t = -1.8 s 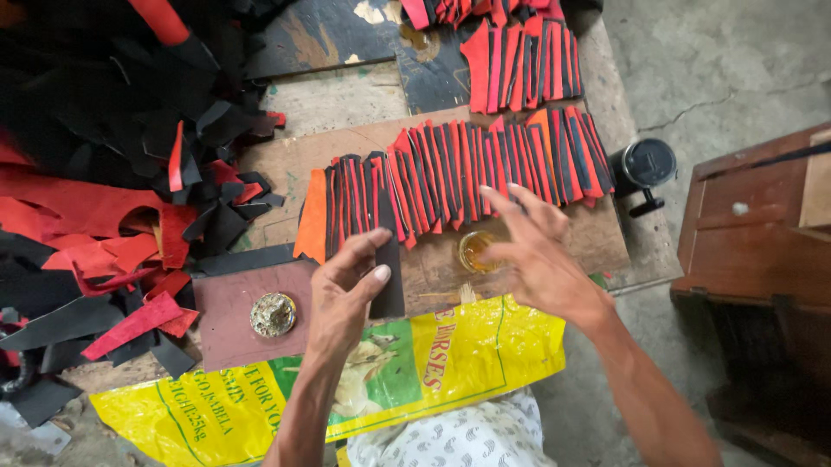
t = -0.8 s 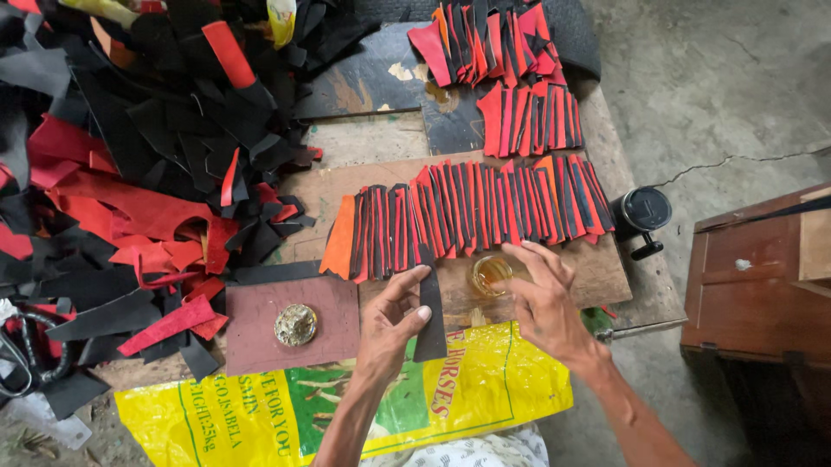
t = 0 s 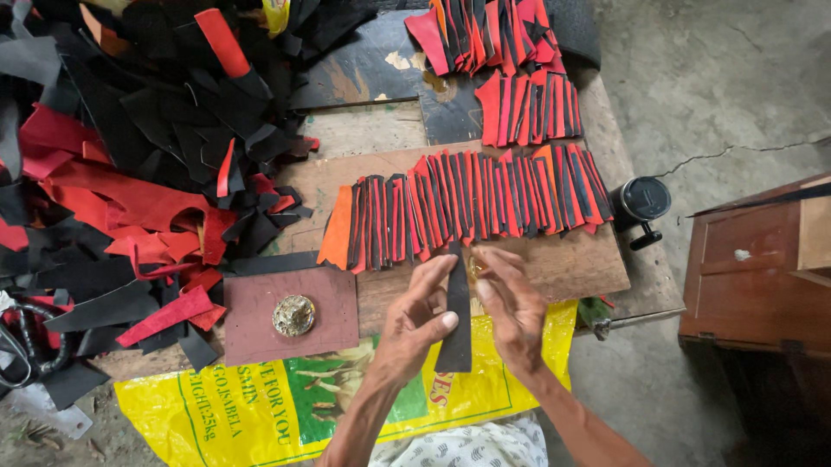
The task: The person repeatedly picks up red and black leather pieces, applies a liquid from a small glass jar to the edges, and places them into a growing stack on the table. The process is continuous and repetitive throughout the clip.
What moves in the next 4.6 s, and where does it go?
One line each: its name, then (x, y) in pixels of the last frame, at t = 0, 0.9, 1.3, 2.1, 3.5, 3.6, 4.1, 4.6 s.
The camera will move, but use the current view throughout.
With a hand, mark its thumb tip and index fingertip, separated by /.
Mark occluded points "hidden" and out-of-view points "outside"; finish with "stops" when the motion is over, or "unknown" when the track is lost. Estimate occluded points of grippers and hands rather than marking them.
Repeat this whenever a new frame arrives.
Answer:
narrow black leather strip: (456, 311) (452, 307) (454, 313) (452, 299) (441, 292) (444, 292) (444, 278) (452, 275)
left hand: (456, 322)/(453, 262) (454, 320)/(447, 255) (457, 326)/(456, 260) (451, 311)/(441, 246) (442, 307)/(436, 263) (443, 306)/(438, 268) (449, 311)/(440, 259) (460, 318)/(449, 258)
right hand: (484, 286)/(481, 257) (475, 303)/(468, 278) (472, 300)/(470, 247) (471, 313)/(466, 282) (518, 292)/(498, 276) (518, 291)/(497, 276) (508, 282)/(498, 274) (477, 300)/(469, 272)

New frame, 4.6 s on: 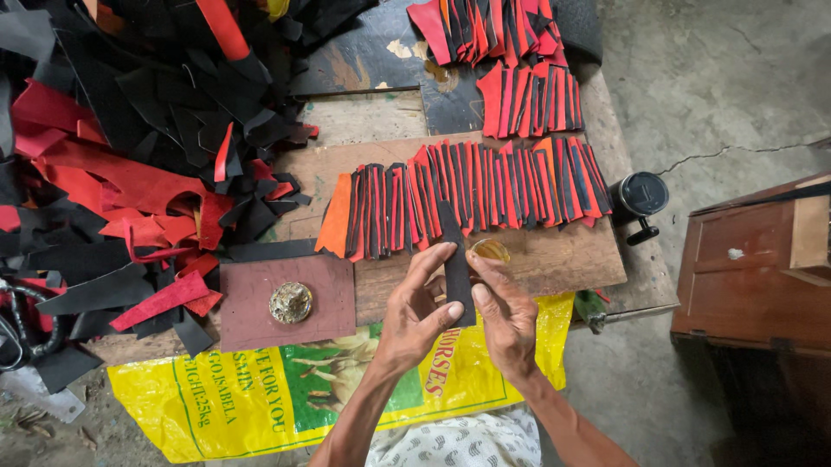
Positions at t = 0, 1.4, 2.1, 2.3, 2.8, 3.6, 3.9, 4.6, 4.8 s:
narrow black leather strip: (456, 265) (436, 252) (457, 284) (472, 307) (502, 98) (508, 107) (499, 99) stops
red leather piece: (430, 30) (430, 30) (430, 30) (430, 30) (430, 30) (430, 30) (430, 30) (440, 15) outside
left hand: (463, 308)/(453, 248) (450, 291)/(428, 233) (447, 308)/(453, 260) (459, 316)/(469, 267) (494, 114)/(503, 87) (494, 120)/(506, 98) (496, 106)/(501, 85) (445, 33)/(447, 23) outside
right hand: (479, 291)/(472, 263) (468, 313)/(467, 293) (495, 279)/(487, 241) (535, 238)/(537, 199) (555, 237)/(560, 210) (542, 204)/(550, 175) (541, 205)/(549, 178) (543, 211)/(551, 184) (545, 225)/(550, 196)

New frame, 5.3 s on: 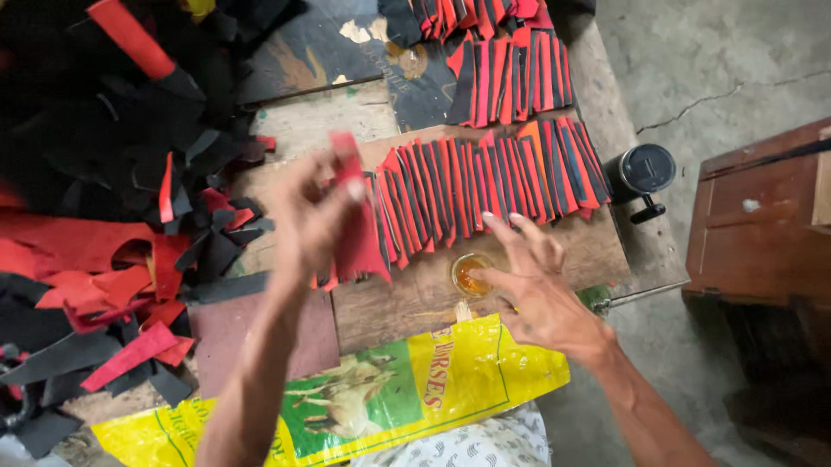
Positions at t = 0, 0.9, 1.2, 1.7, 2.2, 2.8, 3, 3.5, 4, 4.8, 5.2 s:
red leather piece: (356, 214) (405, 326) (444, 351) (447, 354) (443, 344) (439, 333) (444, 341) (442, 341) (430, 322) (420, 310) (424, 309)
left hand: (359, 187)/(347, 152) (402, 344)/(398, 297) (443, 365)/(441, 303) (446, 370)/(446, 304) (442, 360)/(439, 297) (439, 354)/(431, 288) (442, 360)/(441, 294) (441, 359)/(437, 293) (430, 341)/(410, 277) (418, 326)/(409, 283) (422, 338)/(414, 289)
right hand: (507, 307)/(478, 277) (511, 318)/(483, 298) (470, 318)/(465, 299) (471, 316)/(467, 288) (458, 336)/(455, 305) (453, 346)/(453, 319) (458, 338)/(458, 302) (459, 343)/(455, 309) (453, 362)/(448, 336) (505, 316)/(477, 292) (493, 308)/(464, 282)

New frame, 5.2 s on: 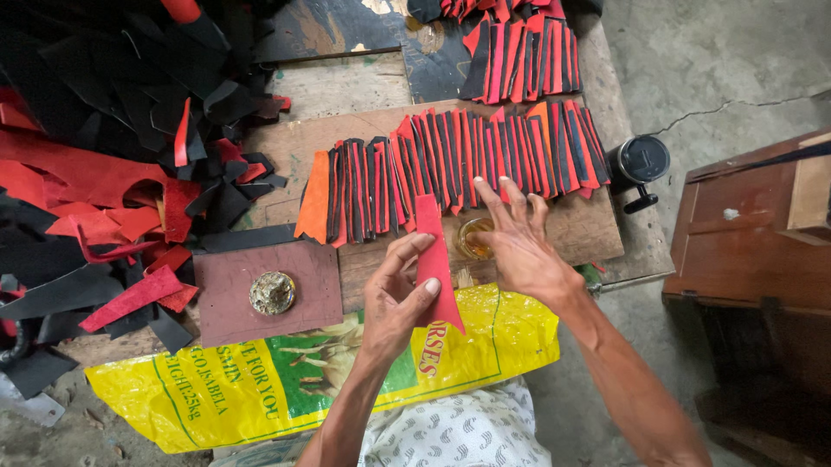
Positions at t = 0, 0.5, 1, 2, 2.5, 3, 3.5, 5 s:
red leather piece: (435, 263) (432, 251) (435, 246) (425, 238) (428, 239) (424, 238) (420, 235) (479, 54)
left hand: (438, 282)/(430, 239) (439, 288)/(431, 231) (452, 292)/(432, 223) (444, 284)/(418, 217) (447, 284)/(419, 215) (440, 286)/(417, 217) (444, 282)/(414, 215) (466, 79)/(470, 53)
right hand: (499, 269)/(473, 243) (492, 273)/(478, 260) (469, 287)/(462, 260) (465, 304)/(465, 283) (458, 311)/(464, 289) (490, 310)/(470, 280) (470, 318)/(458, 283) (541, 204)/(550, 171)

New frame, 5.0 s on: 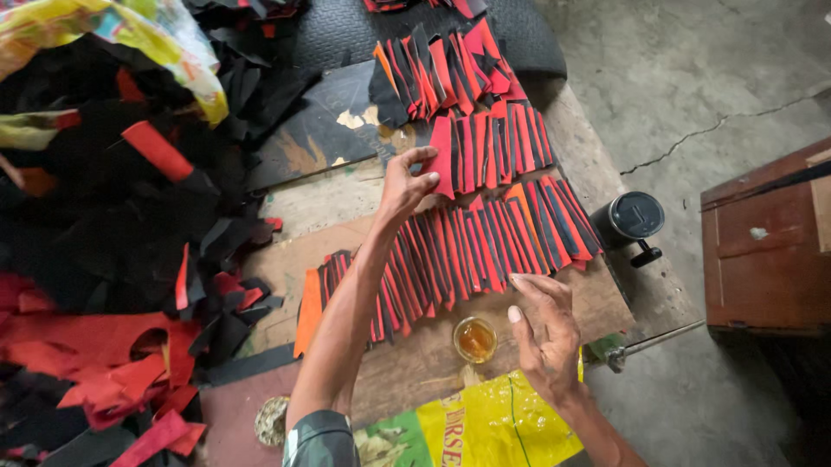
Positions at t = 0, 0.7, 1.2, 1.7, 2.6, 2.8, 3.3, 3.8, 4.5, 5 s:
wide pointed black leather piece: (386, 93) (386, 93) (395, 105) (348, 166) (358, 348) (375, 369) (386, 390) (411, 398) (445, 421) (445, 416)
left hand: (434, 177)/(434, 153) (439, 174)/(438, 155) (392, 123)/(381, 133) (340, 170)/(333, 155) (353, 385)/(348, 347) (364, 390)/(362, 360) (379, 411)/(376, 373) (405, 424)/(398, 365) (436, 454)/(433, 370) (435, 449)/(430, 367)
right hand: (516, 311)/(517, 279) (511, 287)/(512, 257) (505, 288)/(506, 260) (511, 317)/(498, 296) (500, 366)/(471, 358) (509, 375)/(481, 365) (505, 373)/(473, 361) (508, 383)/(485, 386) (457, 386)/(446, 355) (459, 387)/(441, 364)

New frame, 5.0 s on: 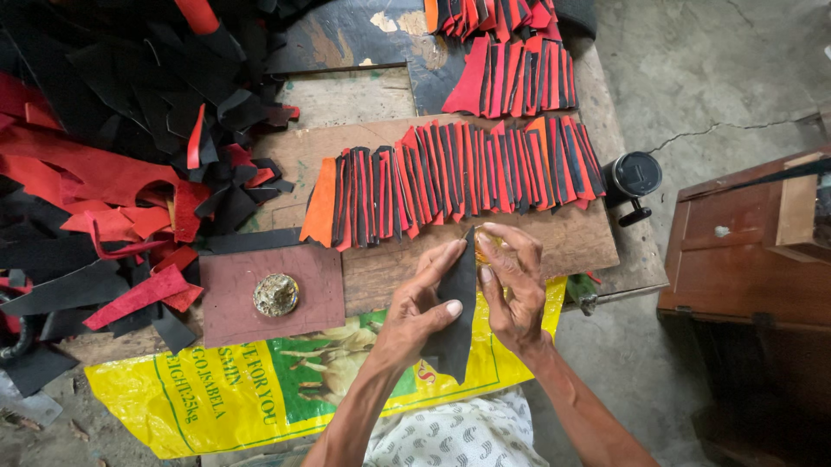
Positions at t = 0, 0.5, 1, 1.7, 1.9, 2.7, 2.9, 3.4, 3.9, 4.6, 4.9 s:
wide pointed black leather piece: (453, 309) (454, 313) (452, 309) (453, 313) (450, 307) (449, 304) (452, 310) (447, 289) stops
left hand: (460, 312)/(461, 248) (461, 314)/(467, 252) (458, 310)/(463, 246) (460, 317)/(468, 252) (459, 306)/(461, 243) (457, 305)/(455, 240) (462, 311)/(461, 247) (455, 289)/(438, 220) (454, 289)/(439, 222) (458, 292)/(444, 228) (455, 287)/(436, 223)
right hand: (487, 267)/(478, 238) (489, 266)/(478, 237) (493, 269)/(476, 249) (494, 257)/(481, 229) (493, 274)/(475, 253) (483, 275)/(469, 247) (485, 260)/(473, 226) (489, 293)/(470, 275) (494, 292)/(475, 270) (491, 281)/(466, 259) (495, 288)/(477, 266)

